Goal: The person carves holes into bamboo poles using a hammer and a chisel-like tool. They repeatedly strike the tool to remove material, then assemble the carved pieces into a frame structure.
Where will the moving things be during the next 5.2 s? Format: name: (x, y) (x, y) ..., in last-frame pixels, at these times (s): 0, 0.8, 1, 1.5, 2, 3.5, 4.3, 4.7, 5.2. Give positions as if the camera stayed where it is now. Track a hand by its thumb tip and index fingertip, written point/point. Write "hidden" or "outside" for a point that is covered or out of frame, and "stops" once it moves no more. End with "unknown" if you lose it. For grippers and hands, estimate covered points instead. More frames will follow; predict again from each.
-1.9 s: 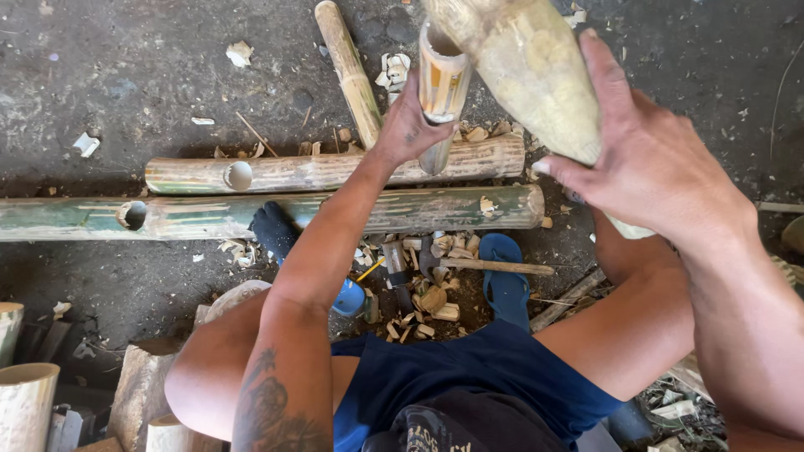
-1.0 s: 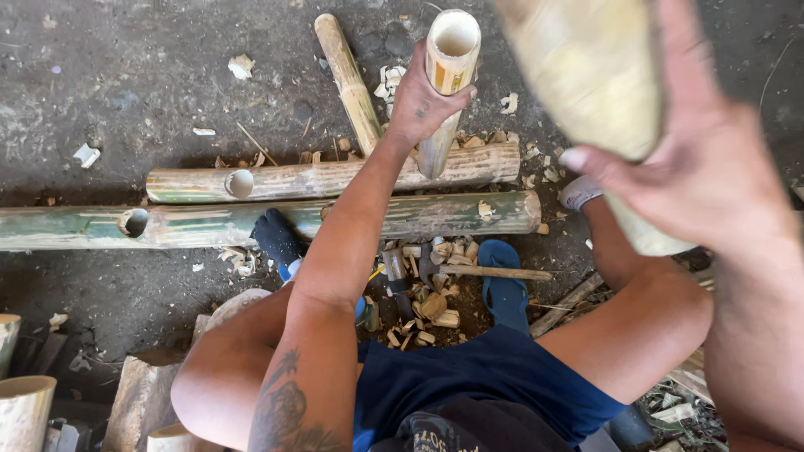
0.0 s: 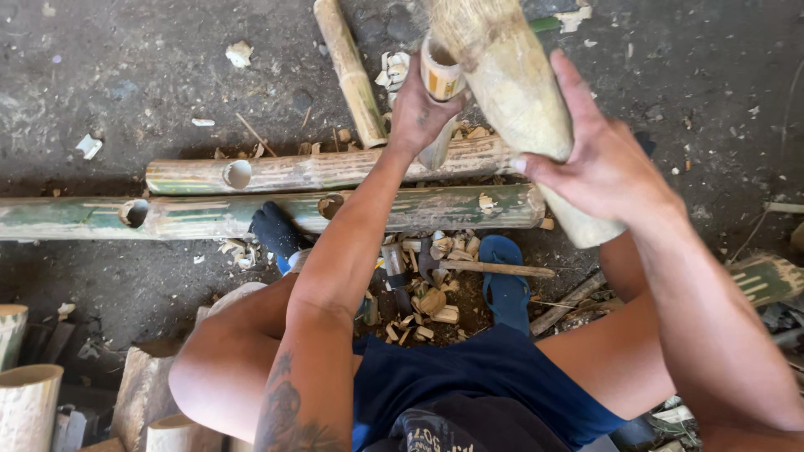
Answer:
thick bamboo mallet: (518, 94) (480, 105) (420, 109) (448, 104) (458, 110) (455, 79) (435, 81) (365, 86) (420, 66)
short orange-streaked bamboo post: (440, 100) (592, 105) stops
short yellowish bamboo post: (350, 73) (346, 78) (354, 77) (343, 74) (261, 108) (277, 131) (275, 135) (270, 145) (276, 146)
left hand: (469, 95)/(433, 40) (397, 139)/(373, 124) (388, 145)/(350, 127) (382, 121)/(373, 128) (296, 113)/(274, 104) (311, 119)/(230, 87) (303, 108)/(231, 52) (304, 115)/(239, 59) (308, 123)/(253, 73)
right hand: (521, 164)/(567, 51) (467, 129)/(495, 71) (420, 140)/(446, 89) (431, 140)/(456, 94) (452, 178)/(481, 117) (409, 166)/(457, 30) (413, 162)/(438, 20) (402, 171)/(389, 41) (387, 140)/(391, 3)

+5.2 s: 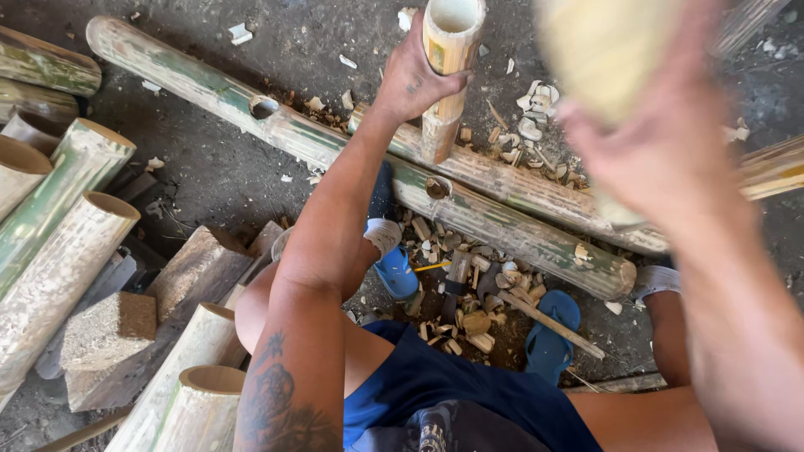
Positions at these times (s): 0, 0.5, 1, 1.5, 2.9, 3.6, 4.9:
thick bamboo mallet: (603, 63) (712, 124) (663, 84) (520, 115) (445, 297) stops
long green bamboo pole with holes: (329, 149) (329, 149) (329, 149) (329, 149) (372, 150) (460, 129) (570, 17)
left hand: (465, 80)/(441, 17) (468, 85)/(444, 24) (462, 93)/(435, 34) (432, 108)/(416, 58) (377, 165)/(370, 169) (325, 113)/(352, 116) (544, 32)/(513, 23)
right hand: (574, 110)/outside (635, 96)/(717, 14) (597, 115)/outside (517, 203)/(580, 121) (448, 187)/(445, 192) (570, 166)/(596, 141) (745, 91)/(722, 86)

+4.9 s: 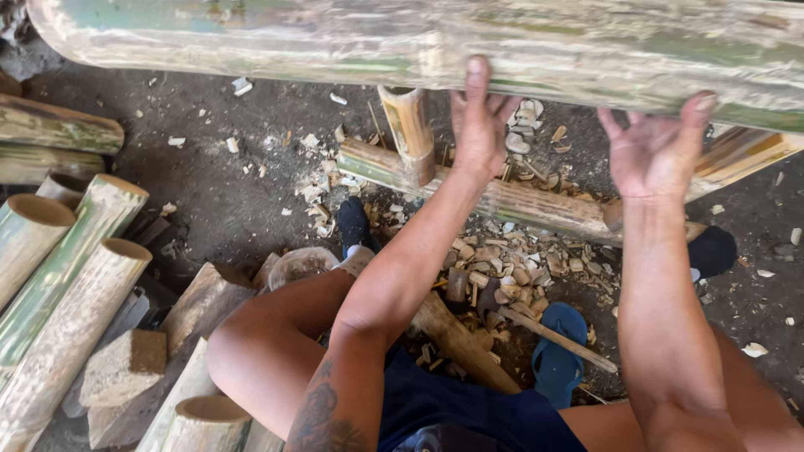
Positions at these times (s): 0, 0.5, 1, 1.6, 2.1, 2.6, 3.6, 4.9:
long green bamboo pole with holes: (515, 50) (505, 51) (547, 38) (469, 2) outside (527, 3) (493, 9) outside
left hand: (481, 71)/(469, 61) (458, 83)/(440, 93) (410, 59)/(413, 69) (312, 41)/(325, 42) (310, 53)/(315, 48) (300, 73)/(298, 62) (285, 50)/(295, 54) (544, 66)/outside
right hand: (702, 100)/(699, 93) (664, 94)/(636, 107) (640, 70)/(632, 59) (663, 55)/(653, 48) (657, 50)/(664, 30) (654, 45)/(650, 25) (708, 74)/(687, 55) (466, 305)/(473, 276)

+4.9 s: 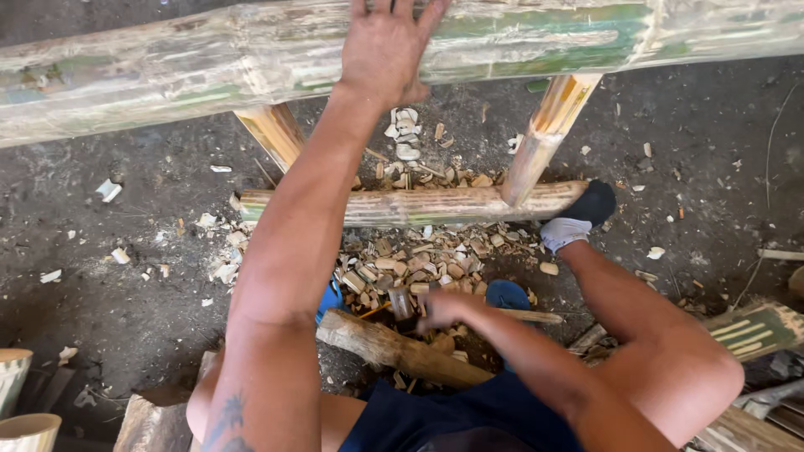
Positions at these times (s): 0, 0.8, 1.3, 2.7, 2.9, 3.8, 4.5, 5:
thick bamboo mallet: (402, 354) (659, 159) outside (385, 85) (491, 43) (403, 75) (787, 20) outside
long green bamboo pole with holes: (364, 53) (398, 34) (394, 43) (368, 68) (365, 72) (376, 50) (414, 43) (411, 34)
left hand: (419, 99)/outside (451, 83)/outside (443, 89)/outside (258, 62)/(231, 27) (262, 66)/(234, 32) (264, 52)/(241, 19) (515, 84)/outside (518, 74)/outside
right hand: (419, 331)/(418, 298) (613, 258)/(622, 188) (606, 37)/outside (419, 6)/outside (408, 42)/(432, 1) (443, 85)/outside (771, 59)/outside (711, 48)/outside

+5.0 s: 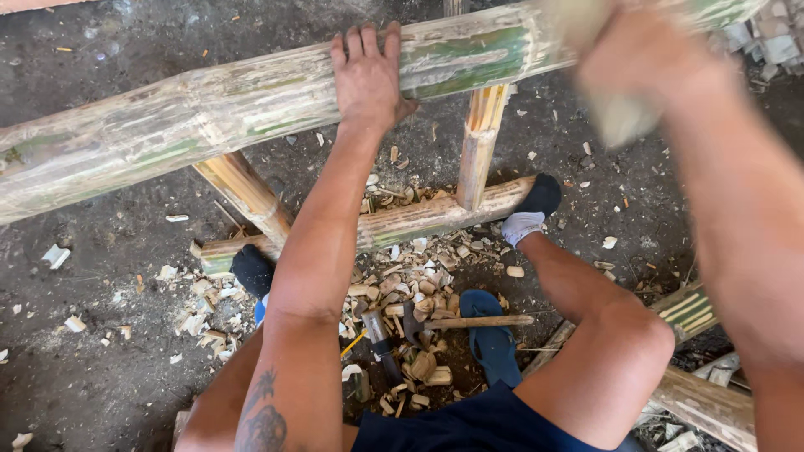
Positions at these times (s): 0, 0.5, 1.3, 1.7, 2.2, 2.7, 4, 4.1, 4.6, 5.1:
thick bamboo mallet: (597, 50) (644, 36) (329, 95) (225, 160) (244, 177) (609, 43) (609, 77) (570, 78) (445, 263) (399, 295)
long green bamboo pole with holes: (314, 89) (320, 95) (296, 125) (279, 124) (281, 117) (302, 98) (324, 110) (313, 116) (309, 124) (327, 126)
left hand: (414, 112)/(389, 25) (418, 118)/(398, 34) (161, 131)/(136, 111) (161, 141)/(132, 115) (156, 136)/(126, 112) (400, 117)/(366, 41) (416, 130)/(395, 52) (417, 132)/(398, 53) (329, 119)/(284, 77) (304, 133)/(273, 106)
right hand: (540, 82)/(577, 23) (545, 90)/(591, 20) (355, 80)/(356, 21) (319, 42)/(331, 12) (322, 147)/(344, 71) outside (538, 102)/(587, 22) (557, 103)/(613, 22) (396, 298)/(403, 304) (464, 45)/(471, 36)

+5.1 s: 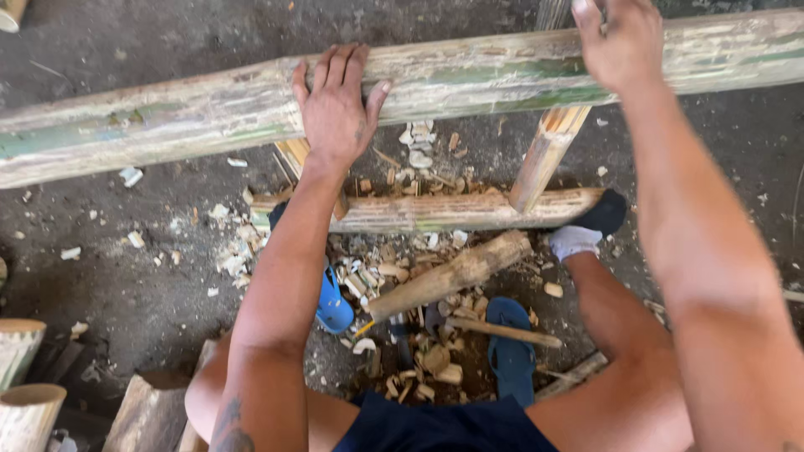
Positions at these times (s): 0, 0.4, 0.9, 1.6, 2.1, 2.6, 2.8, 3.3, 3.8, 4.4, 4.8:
thick bamboo mallet: (450, 276) (450, 276) (450, 276) (439, 272) (560, 205) outside (765, 99) (755, 136) (669, 268) (613, 285) (613, 285)
long green bamboo pole with holes: (408, 82) (419, 76) (412, 66) (374, 68) (357, 67) (382, 61) (374, 62) (370, 68) (394, 87) (397, 96) (362, 98)
left hand: (386, 85)/(359, 52) (368, 60)/(356, 36) (352, 30)/(329, 12) (383, 110)/(362, 19) (398, 107)/(383, 14) (419, 108)/(405, 12) (415, 113)/(402, 17) (410, 98)/(419, 17) (448, 126)/(422, 41) (409, 168)/(392, 156) (403, 231)/(401, 240)
right hand: (578, 9)/outside (585, 24)/(593, 44) (585, 31)/(595, 33) (441, 258)/(444, 270) (545, 231)/(569, 207) (785, 69)/outside (704, 118)/outside outside/(765, 92) (657, 255)/(665, 264) (516, 138)/(488, 134) (498, 118)/(487, 96)

